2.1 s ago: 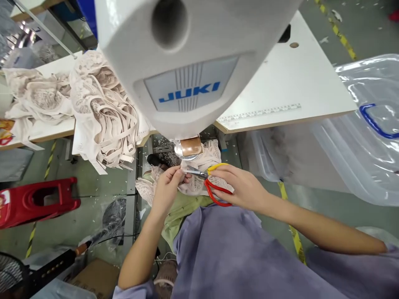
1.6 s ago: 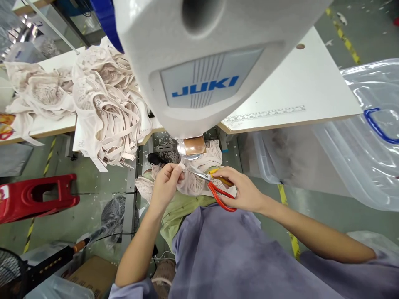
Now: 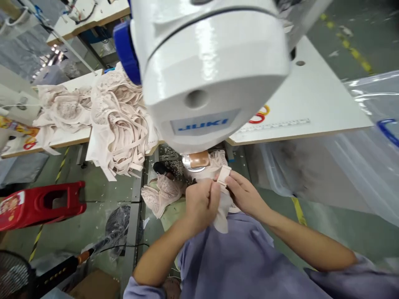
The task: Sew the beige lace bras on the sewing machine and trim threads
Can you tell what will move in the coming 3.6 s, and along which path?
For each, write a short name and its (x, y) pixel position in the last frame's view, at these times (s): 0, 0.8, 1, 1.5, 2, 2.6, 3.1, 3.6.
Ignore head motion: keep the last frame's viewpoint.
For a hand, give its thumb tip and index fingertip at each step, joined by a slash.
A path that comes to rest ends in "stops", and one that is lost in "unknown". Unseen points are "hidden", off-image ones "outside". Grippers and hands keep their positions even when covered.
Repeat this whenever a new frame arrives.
beige lace bra: (215, 191) (215, 166) (215, 165) (215, 164) (211, 164) (221, 162) (224, 166) (208, 177)
left hand: (217, 184)/(213, 199) (198, 164)/(200, 157) (198, 162)/(199, 158) (195, 162)/(196, 157) (190, 164)/(192, 158) (201, 162)/(203, 157) (200, 164)/(201, 159) (168, 184)/(169, 185)
right hand: (225, 178)/(212, 180) (202, 135)/(205, 134) (202, 134)/(207, 134) (202, 133)/(203, 132) (203, 134)/(203, 135) (212, 132)/(211, 132) (218, 134)/(217, 138) (227, 158)/(229, 153)

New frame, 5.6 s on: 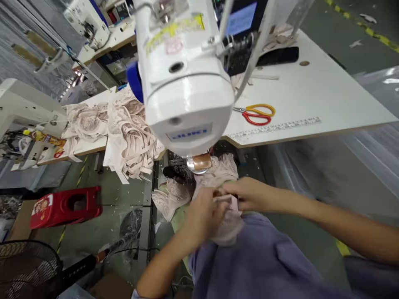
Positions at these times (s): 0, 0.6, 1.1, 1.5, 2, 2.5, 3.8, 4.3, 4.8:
beige lace bra: (221, 212) (220, 215) (220, 206) (216, 194) (223, 189) (211, 179) (215, 179) (215, 179) (215, 168)
left hand: (224, 203)/(222, 201) (223, 196)/(220, 206) (217, 189)/(216, 200) (214, 184)/(205, 196) (210, 184)/(208, 174) (200, 168)/(203, 163) (203, 161)/(208, 158) (204, 160)/(208, 157) (195, 168)/(199, 163)
right hand: (229, 205)/(229, 204) (228, 202)/(228, 194) (216, 177)/(212, 187) (222, 182)/(217, 184) (214, 166)/(209, 168) (201, 136)/(204, 133) (198, 139)/(202, 139) (201, 139)/(203, 139) (200, 138)/(200, 136)

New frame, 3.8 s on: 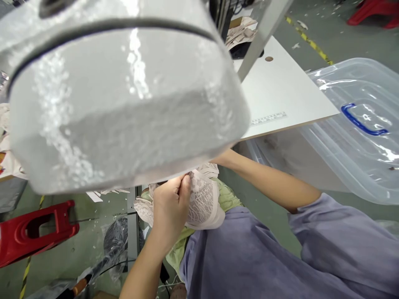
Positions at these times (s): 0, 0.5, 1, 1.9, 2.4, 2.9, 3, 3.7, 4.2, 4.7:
beige lace bra: (201, 198) (202, 198) (200, 184) (197, 183) (201, 182) (203, 180) (204, 180) (201, 179) (194, 184) (196, 184)
left hand: (186, 178)/(191, 172) (187, 177)/(191, 171) (177, 187)/(181, 179) (175, 189)/(172, 176) (207, 188)/(194, 169) (198, 184)/(193, 165) (197, 184)/(193, 165) (187, 186)/(175, 170) (183, 181)/(176, 176) (183, 185)/(176, 187)
right hand: (177, 149)/(182, 148) (181, 148)/(183, 149) (180, 147)/(180, 145) (185, 147)/(186, 147) (184, 148)/(184, 149) (182, 144)/(180, 143) (183, 143)/(181, 143) (185, 142)/(186, 140) (199, 171)/(196, 161) (204, 182)/(198, 168)

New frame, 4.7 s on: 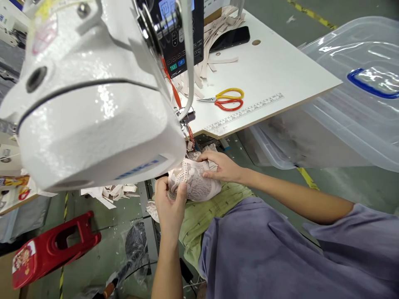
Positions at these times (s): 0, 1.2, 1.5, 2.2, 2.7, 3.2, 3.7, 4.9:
beige lace bra: (195, 179) (181, 216) (178, 212) (183, 202) (174, 207) (177, 205) (178, 206) (188, 196)
left hand: (182, 182)/(177, 185) (65, 244)/(71, 245) (117, 222)/(122, 227) (204, 227)/(199, 216) (182, 205)/(185, 194) (196, 210)/(197, 223) (168, 202)/(174, 203) (197, 196)/(196, 187)
right hand: (202, 176)/(196, 164) (226, 188)/(230, 186) (207, 192)/(212, 187) (188, 186)/(196, 186) (182, 197)/(188, 196) (194, 208)/(195, 201) (235, 140)/(246, 140) (201, 193)/(201, 193)

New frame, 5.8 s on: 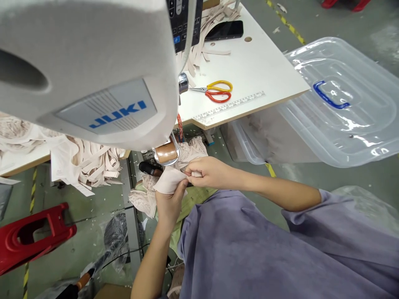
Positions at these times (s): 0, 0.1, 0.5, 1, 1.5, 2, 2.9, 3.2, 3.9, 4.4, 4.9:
beige lace bra: (175, 177) (175, 176) (176, 175) (179, 172) (179, 169) (172, 186) (159, 160) (158, 159) (158, 158) (158, 159) (176, 163)
left hand: (187, 179)/(187, 175) (186, 176)/(187, 175) (187, 177)/(190, 168) (191, 176)/(193, 171) (188, 170)/(185, 166) (138, 210)/(160, 172) (171, 175)/(168, 155) (172, 172)/(169, 151) (170, 174)/(170, 152) (166, 171)/(171, 153) (174, 165)/(164, 148)
right hand: (190, 179)/(191, 181) (190, 178)/(190, 180) (198, 174)/(190, 169) (194, 174)/(190, 171) (189, 172)/(189, 174) (181, 170)/(180, 171) (174, 150)/(182, 153) (175, 146)/(171, 149) (180, 145)/(172, 152) (180, 142)/(172, 138) unknown

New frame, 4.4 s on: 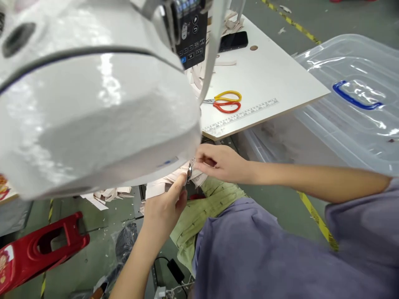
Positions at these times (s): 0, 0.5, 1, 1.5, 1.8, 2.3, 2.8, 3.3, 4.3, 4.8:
beige lace bra: (171, 179) (190, 184) (192, 179) (195, 174) (187, 176) (178, 180) (214, 182) (207, 180) (193, 185) (198, 180)
left hand: (180, 191)/(184, 173) (188, 185)/(177, 168) (187, 185)/(175, 167) (191, 184)/(177, 165) (188, 184)/(174, 167) (191, 185)/(170, 167) unknown

